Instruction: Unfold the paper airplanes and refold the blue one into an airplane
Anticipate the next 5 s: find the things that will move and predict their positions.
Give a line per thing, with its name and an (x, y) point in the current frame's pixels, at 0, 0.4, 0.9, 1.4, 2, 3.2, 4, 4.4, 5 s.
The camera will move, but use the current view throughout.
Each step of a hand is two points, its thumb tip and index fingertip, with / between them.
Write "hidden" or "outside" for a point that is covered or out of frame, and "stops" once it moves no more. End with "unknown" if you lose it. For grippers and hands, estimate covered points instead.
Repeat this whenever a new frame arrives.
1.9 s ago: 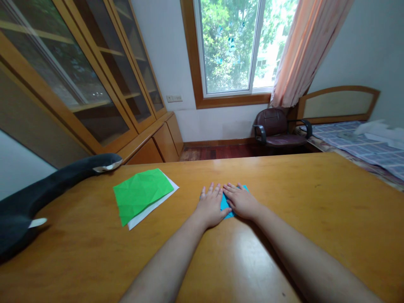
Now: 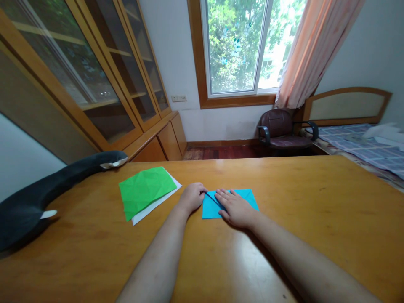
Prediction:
left hand: (204, 193)/(209, 194) (204, 193)/(209, 193) (214, 197)/(219, 192) (220, 202)/(222, 190) (220, 196)/(223, 187) (221, 196)/(222, 189) (218, 196)/(210, 188) (204, 189)/(202, 188) (207, 190)/(209, 191)
right hand: (220, 213)/(215, 196) (222, 211)/(215, 197) (223, 212)/(215, 197) (224, 210)/(214, 198) (225, 196)/(220, 193) (235, 192)/(233, 186) (226, 196)/(223, 189) (222, 203)/(224, 187) (237, 182)/(233, 179)

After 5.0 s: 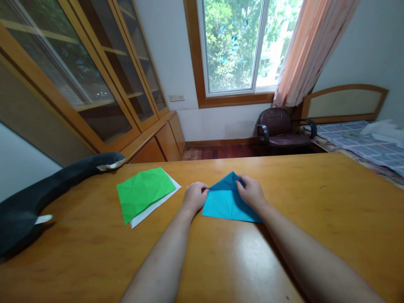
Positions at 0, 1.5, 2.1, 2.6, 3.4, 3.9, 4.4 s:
left hand: (207, 190)/(209, 191) (206, 190)/(209, 189) (207, 191)/(209, 189) (224, 200)/(222, 188) (223, 202)/(224, 190) (226, 208)/(228, 196) (226, 203)/(226, 191)
right hand: (237, 182)/(234, 179) (237, 197)/(226, 194) (230, 203)/(227, 199) (225, 204)/(222, 190) (225, 215)/(221, 191) (228, 212)/(226, 208) (229, 204)/(226, 205)

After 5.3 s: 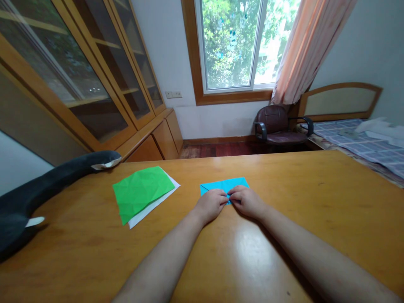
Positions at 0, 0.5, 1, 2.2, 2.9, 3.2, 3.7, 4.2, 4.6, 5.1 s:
left hand: (227, 203)/(230, 205) (227, 204)/(228, 208) (228, 204)/(229, 208) (227, 206)/(231, 208) (224, 198)/(228, 192) (225, 193)/(226, 190) (224, 193)/(222, 186) (221, 194)/(211, 186) (220, 196)/(202, 189) (196, 188)/(197, 187)

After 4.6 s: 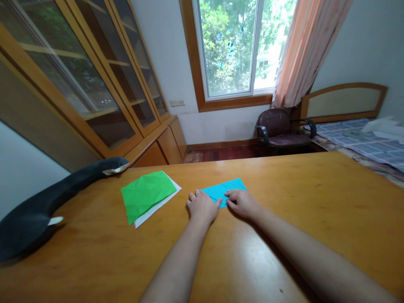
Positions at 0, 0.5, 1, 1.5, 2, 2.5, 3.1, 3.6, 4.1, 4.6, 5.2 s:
left hand: (219, 198)/(202, 192) (196, 191)/(198, 190) (198, 191)/(200, 192) (198, 190)/(201, 189) (224, 197)/(222, 188) (223, 197)/(222, 186) unknown
right hand: (229, 202)/(227, 207) (229, 202)/(228, 208) (230, 203)/(225, 205) (231, 202)/(225, 204) (230, 201)/(225, 204) (225, 195)/(216, 189) (240, 187)/(235, 179) (232, 200)/(222, 197) (238, 199)/(227, 196) (238, 194)/(232, 191) (237, 191)/(234, 194)

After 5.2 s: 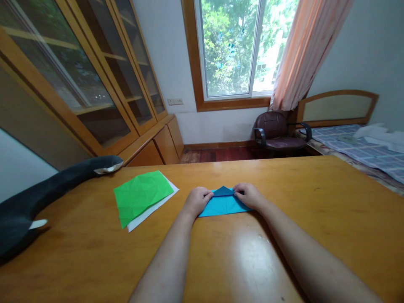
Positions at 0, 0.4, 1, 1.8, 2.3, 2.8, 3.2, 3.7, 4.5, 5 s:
left hand: (214, 194)/(213, 198) (214, 193)/(213, 198) (213, 193)/(212, 196) (231, 207)/(230, 194) (230, 206)/(229, 193) (229, 205)/(226, 193) (229, 205)/(225, 192) (229, 205)/(224, 191) (229, 205)/(223, 190) (223, 202)/(223, 192)
right hand: (236, 193)/(233, 196) (235, 192)/(233, 196) (235, 191)/(230, 189) (233, 192)/(230, 193) (231, 196)/(231, 201) (231, 196)/(232, 201) (229, 197)/(229, 200) (230, 198)/(226, 199) stops

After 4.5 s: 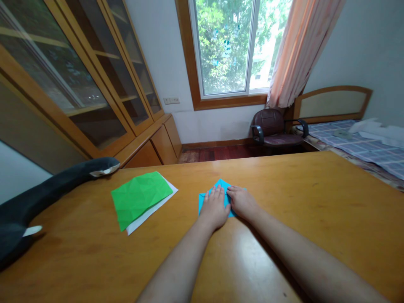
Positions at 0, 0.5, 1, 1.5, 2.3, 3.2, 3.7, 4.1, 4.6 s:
left hand: (229, 204)/(223, 189) (222, 201)/(222, 191) (223, 201)/(224, 192) (224, 203)/(224, 192) (224, 204)/(222, 191) (217, 203)/(201, 194) (203, 191)/(200, 196) (206, 195)/(200, 194) (205, 195)/(203, 191)
right hand: (229, 199)/(224, 195) (229, 197)/(225, 196) (229, 197)/(225, 197) (230, 201)/(224, 195) (234, 195)/(229, 187) (227, 205)/(221, 194) (227, 205)/(220, 193) (225, 205)/(216, 195) (225, 205)/(215, 195)

